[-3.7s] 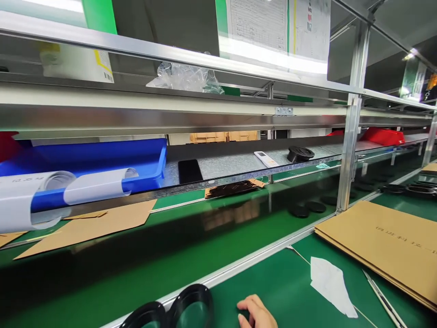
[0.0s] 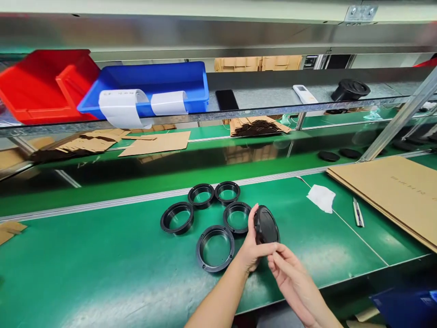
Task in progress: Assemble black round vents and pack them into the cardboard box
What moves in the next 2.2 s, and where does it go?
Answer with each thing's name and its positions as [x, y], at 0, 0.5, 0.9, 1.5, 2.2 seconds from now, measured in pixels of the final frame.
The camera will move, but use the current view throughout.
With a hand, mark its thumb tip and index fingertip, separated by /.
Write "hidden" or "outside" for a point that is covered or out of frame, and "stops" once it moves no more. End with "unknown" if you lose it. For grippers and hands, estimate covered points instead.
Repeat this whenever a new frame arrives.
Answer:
black round louvered vent: [267, 228] [277, 255] [272, 243] stops
left hand: [276, 248]/[255, 209] [258, 221]/[290, 239] [254, 219]/[279, 231] [258, 219]/[284, 234] [256, 221]/[282, 234]
right hand: [275, 254]/[270, 245] [283, 258]/[278, 226] [284, 240]/[278, 226] [291, 235]/[274, 234] [287, 269]/[274, 240]

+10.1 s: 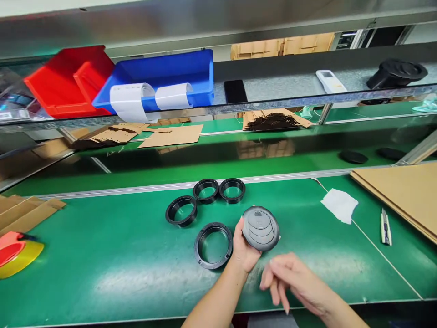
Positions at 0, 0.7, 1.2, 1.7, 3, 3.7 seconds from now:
black round louvered vent: [260, 228] [262, 231] [263, 229] [264, 231] [244, 196] [235, 200]
black plastic mounting ring: [232, 190] [232, 190] [232, 190] [232, 190] [232, 190] [236, 209]
left hand: [243, 216]/[257, 211] [243, 214]/[258, 208] [241, 212]/[260, 209] [242, 212]/[261, 209] [244, 216]/[265, 215] [281, 245]/[286, 250]
right hand: [271, 251]/[264, 270] [273, 221]/[262, 222] [286, 221]/[273, 219] [289, 221]/[275, 218] [240, 204]/[236, 187] [233, 206]/[232, 186]

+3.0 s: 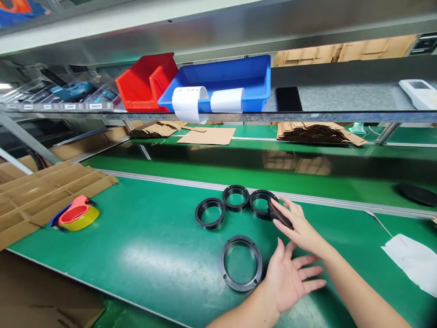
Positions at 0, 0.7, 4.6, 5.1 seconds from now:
black round louvered vent: [281, 215] [267, 217] hidden hidden
black round louvered vent: [417, 194] [417, 194] [417, 194] [394, 183]
black plastic mounting ring: [262, 203] [266, 226] hidden hidden
left hand: [277, 239]/[303, 243] [326, 291]/[331, 299] unknown
right hand: [274, 222]/[272, 202] [264, 222]/[265, 200] [378, 199]/[375, 202] [390, 184]/[384, 185]

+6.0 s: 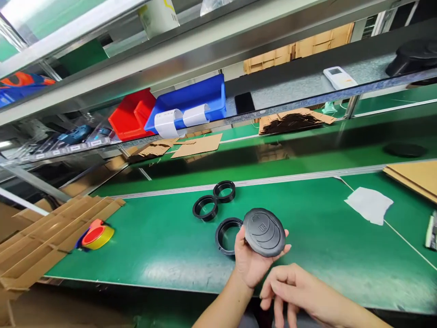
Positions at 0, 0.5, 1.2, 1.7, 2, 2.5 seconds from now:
black round louvered vent: [264, 232] [264, 263] [265, 259] [259, 255] [258, 256] [221, 242]
left hand: [242, 228]/[268, 221] [239, 243]/[277, 247] [241, 236]/[279, 247] [239, 235]/[277, 249] [244, 239]/[275, 245] [200, 232]/[230, 236]
right hand: [272, 274]/[267, 292] [281, 256]/[267, 246] [287, 245]/[268, 244] [284, 257]/[265, 240] [268, 293]/[259, 251] [230, 258]/[223, 220]

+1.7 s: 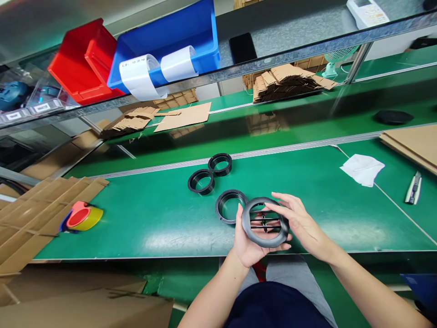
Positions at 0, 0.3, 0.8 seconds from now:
black round louvered vent: [265, 222] [262, 223] [223, 214]
left hand: [239, 206]/[278, 214] [244, 208]/[275, 212] [199, 206]/[230, 207]
right hand: [290, 222]/[268, 208] [270, 252]/[262, 218] [233, 227]/[223, 193]

